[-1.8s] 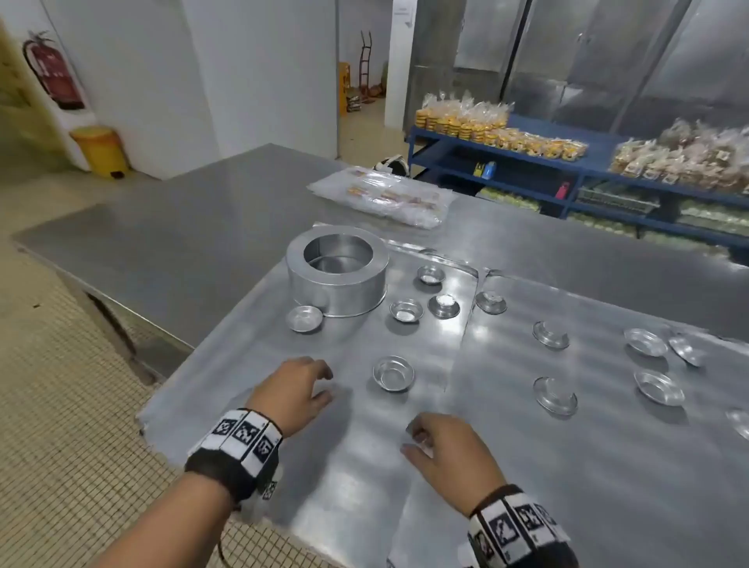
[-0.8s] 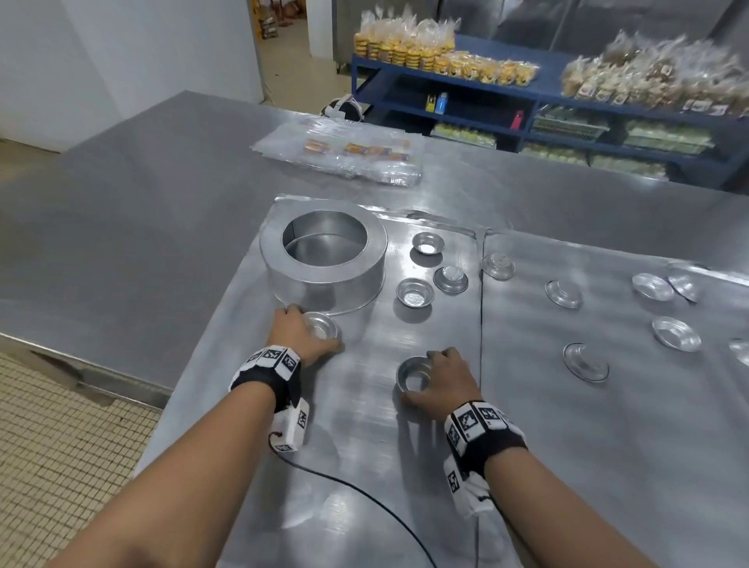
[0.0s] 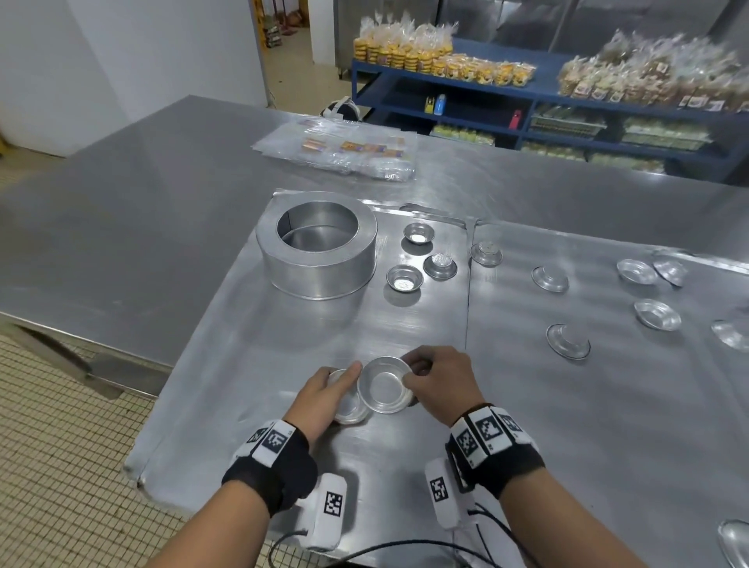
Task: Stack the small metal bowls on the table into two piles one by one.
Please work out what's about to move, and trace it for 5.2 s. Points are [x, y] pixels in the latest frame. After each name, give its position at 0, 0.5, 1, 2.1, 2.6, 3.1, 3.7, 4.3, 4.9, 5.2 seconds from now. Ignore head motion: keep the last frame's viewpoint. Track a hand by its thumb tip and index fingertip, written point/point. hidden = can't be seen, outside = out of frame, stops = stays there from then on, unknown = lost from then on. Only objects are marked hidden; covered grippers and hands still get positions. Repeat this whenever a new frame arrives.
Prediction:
small metal bowl: [385, 384] [396, 409] [511, 451] [632, 501] [627, 488] hidden hidden hidden hidden hidden
small metal bowl: [735, 542] [735, 542] [735, 542] [741, 530] [671, 464] [569, 442] [499, 401] [492, 394] [533, 414] [561, 436]
small metal bowl: [569, 341] [569, 341] [569, 341] [569, 341] [569, 341] [569, 341] [569, 341] [562, 338] [586, 353] [606, 398]
left hand: [361, 360]/[355, 375] [389, 415]/[394, 393] [492, 450]/[506, 431] [605, 496]/[621, 478] [635, 446]/[618, 466] [573, 448]/[577, 438] [514, 402]/[509, 391] [505, 396]/[503, 386] [547, 374]/[549, 396] [586, 378]/[587, 403]
right hand: [414, 378]/[400, 370] [417, 408]/[416, 391] [533, 448]/[535, 442] [736, 550]/outside [664, 479]/[722, 461] [580, 472]/[609, 435] [565, 390]/[569, 368] [562, 346]/[575, 332] [585, 372]/[595, 331] [613, 428]/[631, 384]

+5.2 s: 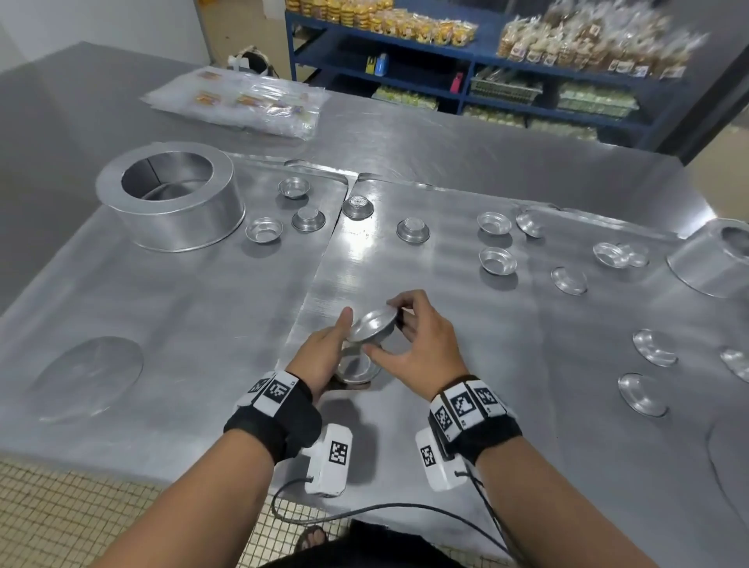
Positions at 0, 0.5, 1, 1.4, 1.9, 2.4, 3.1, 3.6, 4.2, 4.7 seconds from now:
small metal bowl: [373, 324] [383, 376] [480, 394] [560, 408] [597, 413] [600, 421] hidden hidden hidden hidden
small metal bowl: [642, 394] [642, 394] [642, 394] [630, 392] [623, 389] [634, 379] [609, 402] [582, 403] [566, 399] [565, 402]
left hand: [355, 306]/[373, 334] [381, 375]/[383, 366] [480, 394]/[478, 382] [559, 406]/[555, 397] [595, 412]/[590, 403] [599, 419]/[594, 410] [633, 402]/[619, 406] [610, 410]/[597, 398] [588, 405]/[580, 398] [587, 409]/[578, 399]
right hand: [366, 349]/[391, 310] [376, 415]/[398, 354] [509, 430]/[511, 383] [632, 411]/[636, 382] [645, 402]/[654, 386] [653, 401]/[666, 372] [645, 442]/[666, 399] [645, 431]/[636, 395] [651, 355]/[664, 334] [662, 366]/[683, 337]

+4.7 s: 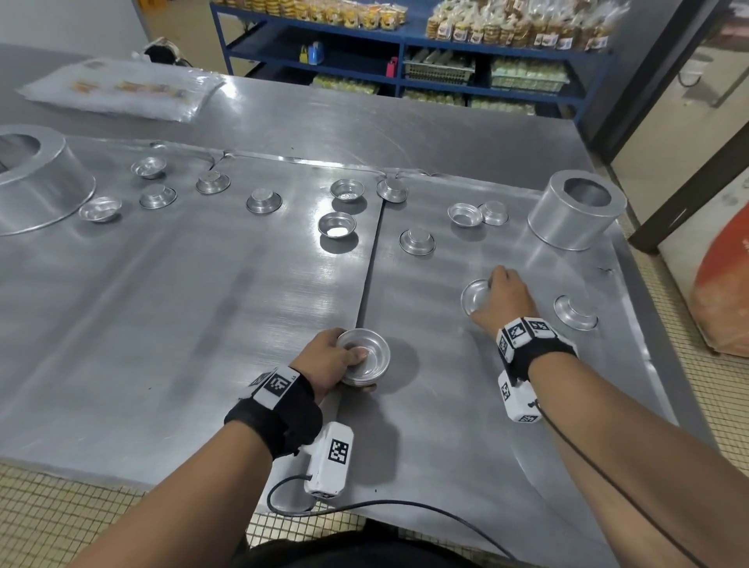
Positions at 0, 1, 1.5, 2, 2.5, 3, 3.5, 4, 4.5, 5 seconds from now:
small metal bowl: [476, 297] [386, 350] [401, 354] [402, 351] [397, 353] [392, 361] [396, 368] hidden hidden hidden
small metal bowl: [576, 313] [576, 313] [576, 313] [561, 306] [564, 307] [537, 286] [444, 324] [400, 362] [381, 362] [312, 336]
left hand: [363, 357]/[364, 349] [392, 356]/[396, 345] [406, 357]/[405, 345] [408, 353]/[406, 342] [402, 354]/[400, 344] [397, 362]/[396, 353] [401, 332]/[407, 351] [408, 360]/[405, 357] [385, 360]/[387, 351] [312, 332]/[314, 325]
right hand: [473, 315]/[493, 284] [382, 378]/[406, 337] [462, 361]/[456, 336] [547, 323]/[564, 311] [574, 308]/[590, 305] [522, 303]/[553, 270] [422, 349]/[470, 313] [391, 395]/[423, 363] [382, 402]/[393, 342] [351, 302]/[354, 283]

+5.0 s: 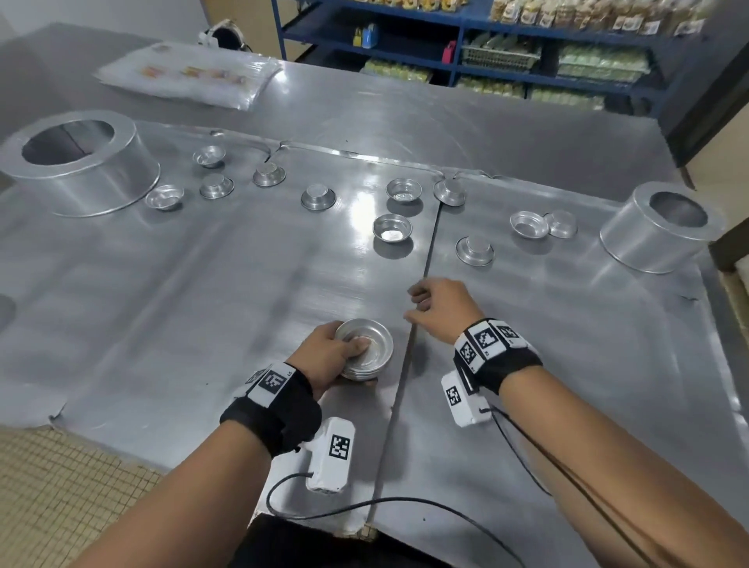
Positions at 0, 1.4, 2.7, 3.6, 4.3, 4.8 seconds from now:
small metal bowl: [364, 347] [263, 285] hidden hidden hidden hidden
small metal bowl: [392, 230] [329, 261] [353, 305] [339, 309] [321, 326] hidden
small metal bowl: [475, 251] [475, 251] [475, 251] [455, 239] [337, 289] [322, 319]
left hand: [367, 345]/[368, 336] [291, 257]/[317, 287] [352, 306]/[355, 298] [334, 314]/[341, 303] [328, 286]/[343, 304] [324, 320]/[333, 313]
right hand: [406, 315]/[410, 295] [305, 286]/[338, 241] [444, 285]/[455, 262] [445, 253]/[471, 232] [322, 318]/[358, 270] [304, 350]/[338, 299]

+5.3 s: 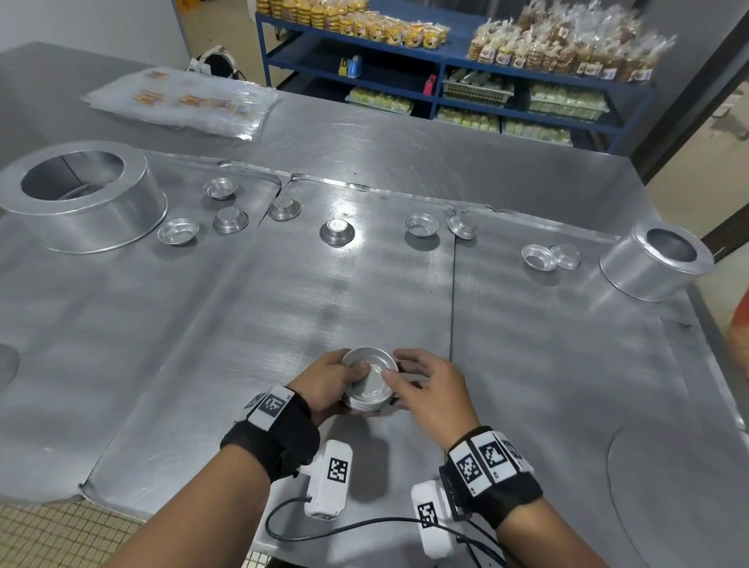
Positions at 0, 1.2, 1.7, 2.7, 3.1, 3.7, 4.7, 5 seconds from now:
small metal bowl: [370, 375] [360, 414] stops
small metal bowl: [421, 225] [421, 225] [421, 225] [437, 232] [444, 235] [475, 314] hidden hidden
small metal bowl: [540, 258] [540, 258] [540, 258] [534, 251] [535, 258] [549, 312] [491, 453] [494, 430]
left hand: [370, 367]/[377, 366] [343, 416]/[357, 400] [368, 373]/[371, 361] [446, 232]/[433, 226] [458, 238]/[438, 233] [507, 335]/[480, 309] [478, 448]/[485, 427] [487, 427]/[493, 411]
right hand: [380, 373]/[389, 355] [377, 421]/[375, 399] [390, 373]/[400, 379] [518, 263]/[544, 253] [520, 269]/[544, 257] [526, 332]/[555, 297] [464, 486]/[488, 411] [503, 468]/[511, 389]

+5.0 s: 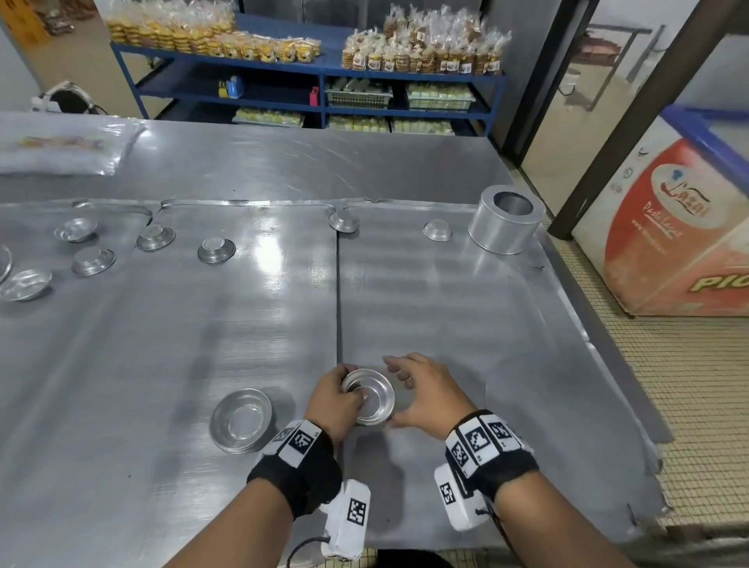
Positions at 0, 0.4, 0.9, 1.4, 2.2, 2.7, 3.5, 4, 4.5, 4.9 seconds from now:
small metal bowl: [369, 396] [387, 352] [388, 314] [381, 319] [354, 355] hidden hidden hidden hidden hidden
small metal bowl: [438, 231] [438, 231] [438, 231] [430, 232] [379, 297] [338, 361] [304, 368] [292, 316] [286, 307] [275, 308]
left hand: [364, 396]/[370, 380] [380, 359]/[384, 344] [377, 326]/[379, 317] [366, 334]/[371, 322] [350, 355]/[353, 347] [340, 358]/[338, 355] [295, 370]/[298, 353] [286, 319]/[289, 304] [280, 309]/[283, 292] [269, 309]/[272, 296]
right hand: [383, 427]/[384, 357] [421, 325]/[421, 303] [432, 256]/[441, 239] [427, 237]/[444, 223] [369, 316]/[389, 276] [336, 392]/[355, 348] [348, 347]/[350, 330] [355, 252]/[361, 244] [328, 213]/[348, 215] [327, 226]/[350, 208]

